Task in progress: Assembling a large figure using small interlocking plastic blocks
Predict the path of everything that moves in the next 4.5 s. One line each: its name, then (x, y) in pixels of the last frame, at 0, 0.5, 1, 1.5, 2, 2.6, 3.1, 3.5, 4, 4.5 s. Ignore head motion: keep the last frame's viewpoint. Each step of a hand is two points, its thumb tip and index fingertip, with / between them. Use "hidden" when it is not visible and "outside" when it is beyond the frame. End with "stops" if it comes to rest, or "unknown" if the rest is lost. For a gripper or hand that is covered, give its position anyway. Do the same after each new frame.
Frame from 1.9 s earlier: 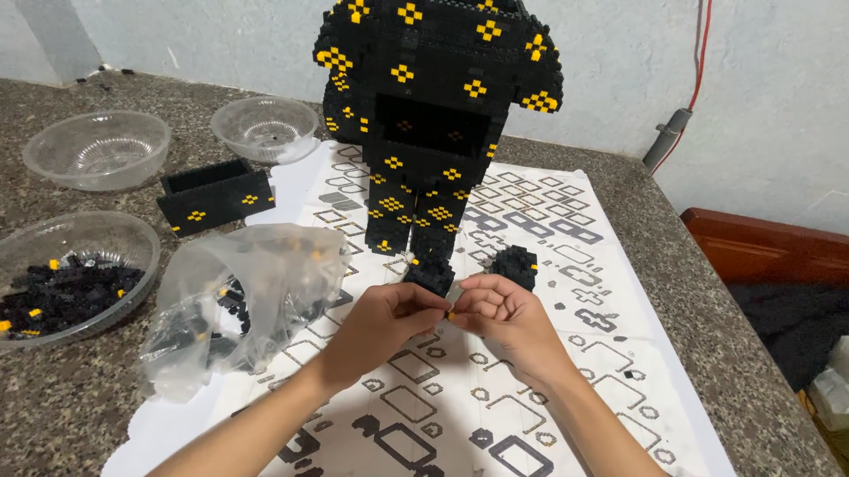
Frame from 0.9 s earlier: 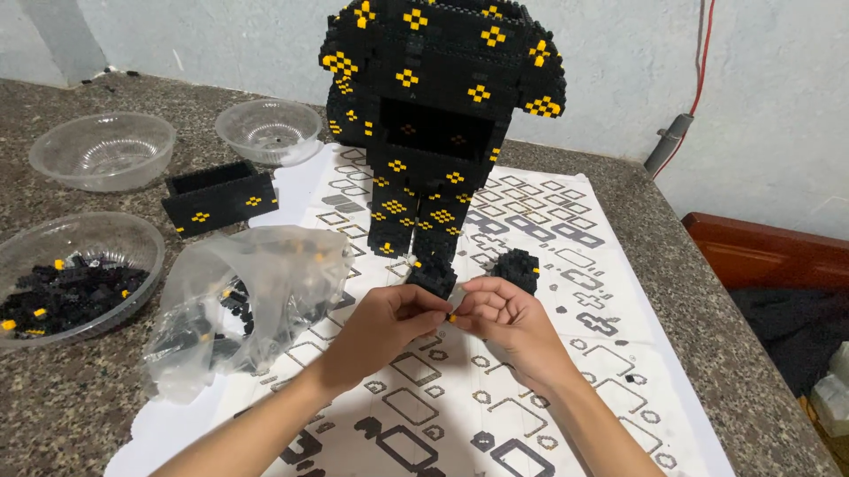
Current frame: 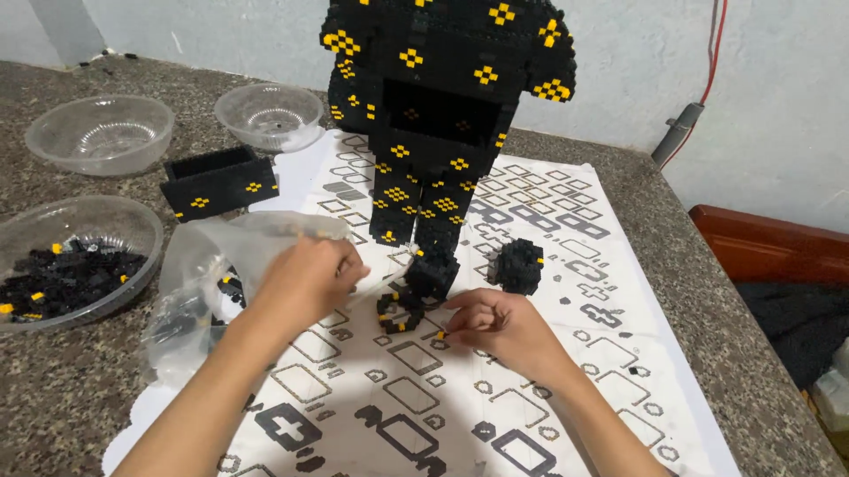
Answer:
small white plastic hammer: hidden hidden (398, 243) (437, 315) (408, 233) (426, 298) (442, 319) (437, 322) (444, 328) (445, 327)
left hand: (355, 270)/(351, 283) (356, 288)/(377, 281) (383, 259)/(390, 266) (419, 315)/(436, 316) (388, 253)/(403, 263) (418, 304)/(426, 300) (433, 323)/(436, 326) (428, 324)/(432, 327) (431, 326)/(431, 338) (437, 331)/(435, 339)

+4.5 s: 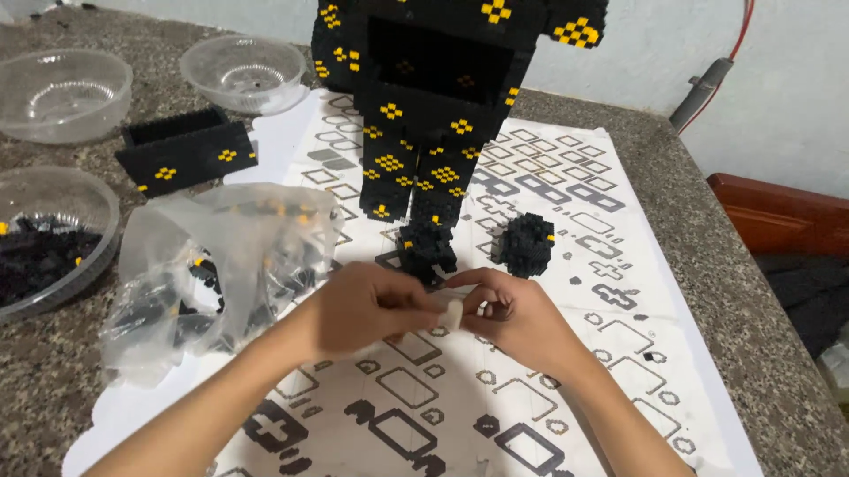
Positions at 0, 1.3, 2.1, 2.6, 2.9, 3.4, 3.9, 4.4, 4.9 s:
small yellow and black block piece: hidden (443, 312) (460, 298) (460, 290) (455, 291) (458, 292) (459, 288) (456, 327) (449, 332)
small white plastic hammer: (444, 315) (386, 219) (375, 236) (377, 250) hidden hidden hidden (378, 242) (378, 242)
left hand: (435, 320)/(433, 328) (378, 228)/(389, 218) (369, 243)/(367, 228) (404, 238)/(403, 230) (445, 305)/(446, 287) (447, 292)/(447, 289) (444, 284)/(445, 285) (447, 325)/(442, 322) (443, 331)/(431, 331)
right hand: (462, 322)/(445, 284) (458, 320)/(447, 284) (474, 309)/(461, 274) (473, 303)/(468, 263) (466, 306)/(465, 264) (470, 301)/(472, 256) (497, 272)/(497, 246) (503, 266)/(505, 245) (502, 266)/(506, 245)

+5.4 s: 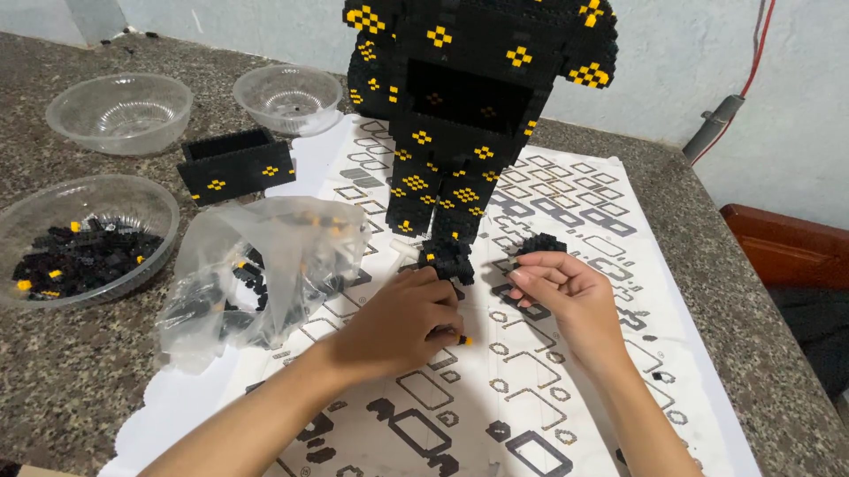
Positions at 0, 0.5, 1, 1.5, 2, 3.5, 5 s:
clear plastic bag of blocks: (261, 277) (261, 277) (261, 277) (261, 277) (288, 276) (311, 254) (315, 250)
left hand: (461, 337)/(450, 339) (459, 335)/(452, 338) (417, 228)/(418, 226) (240, 231)/(221, 265) (298, 256)/(344, 228) (340, 268)/(342, 280) (326, 290)/(326, 291)

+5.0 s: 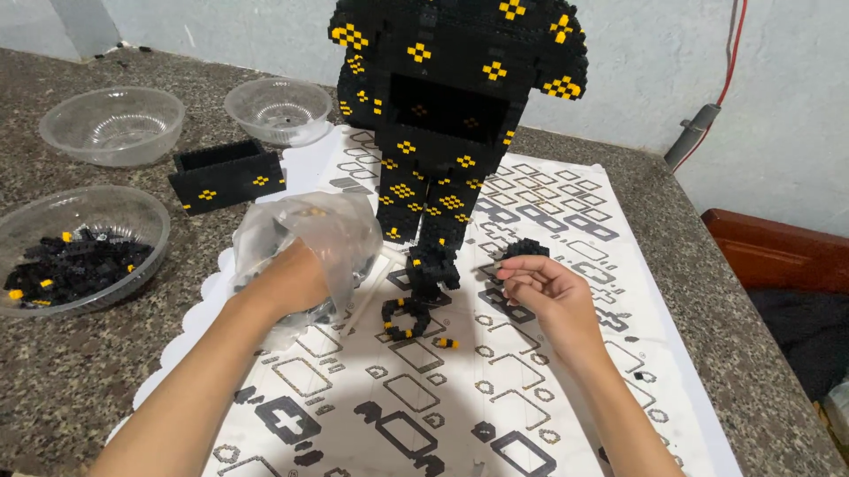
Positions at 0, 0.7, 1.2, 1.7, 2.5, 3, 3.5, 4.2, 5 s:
small yellow and black block piece: (447, 343) (447, 343) (447, 343) (447, 343) (447, 343) (447, 343) (447, 343) (455, 321) (448, 301)
tiny black block: hidden hidden hidden hidden (434, 295) (456, 312) (473, 298) (494, 280) (482, 287)
left hand: (317, 299)/(316, 301) (319, 306)/(317, 305) (343, 265)/(338, 263) (346, 263)/(339, 259) (417, 307)/(428, 296) (447, 315)/(457, 292) (446, 315)/(457, 300) (452, 323)/(456, 319) (442, 303)/(448, 295)
right hand: (508, 290)/(503, 263) (515, 287)/(510, 263) (516, 288)/(510, 263) (508, 294)/(501, 266) (459, 338)/(446, 312) (463, 326)/(455, 301) (492, 297)/(481, 279) (504, 284)/(497, 269) (492, 298)/(485, 281)

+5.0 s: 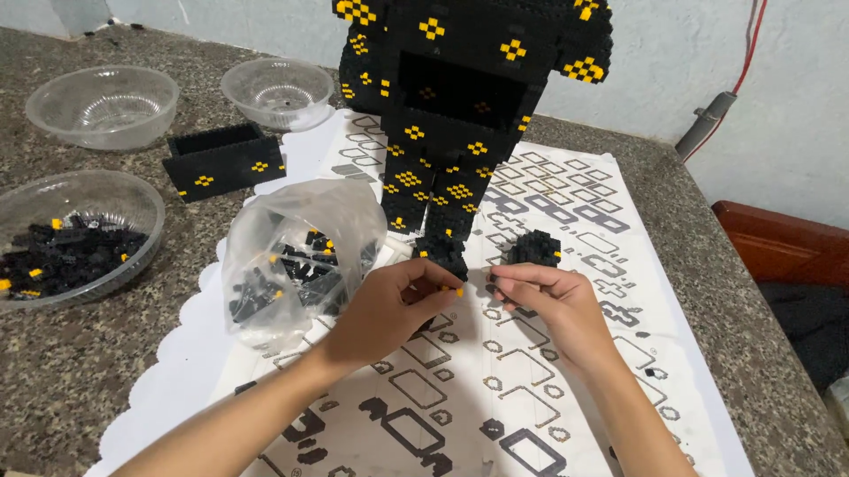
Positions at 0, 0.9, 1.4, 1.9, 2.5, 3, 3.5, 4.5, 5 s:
tiny black block: (492, 277) (472, 295) (471, 295) (471, 295) (471, 295) (472, 295) (473, 296) hidden hidden
left hand: (451, 294)/(458, 286) (455, 302)/(461, 294) (455, 301)/(462, 293) (455, 301)/(462, 293) (455, 300)/(462, 292) (454, 299)/(462, 291) (460, 301)/(465, 292) (468, 304)/(477, 297) (471, 304)/(474, 306)
right hand: (503, 289)/(495, 271) (485, 303)/(478, 277) (483, 304)/(477, 276) (485, 302)/(476, 276) (483, 300)/(476, 276) (485, 300)/(476, 276) (487, 301)/(477, 276) (480, 308)/(478, 283) (478, 307)/(480, 283)

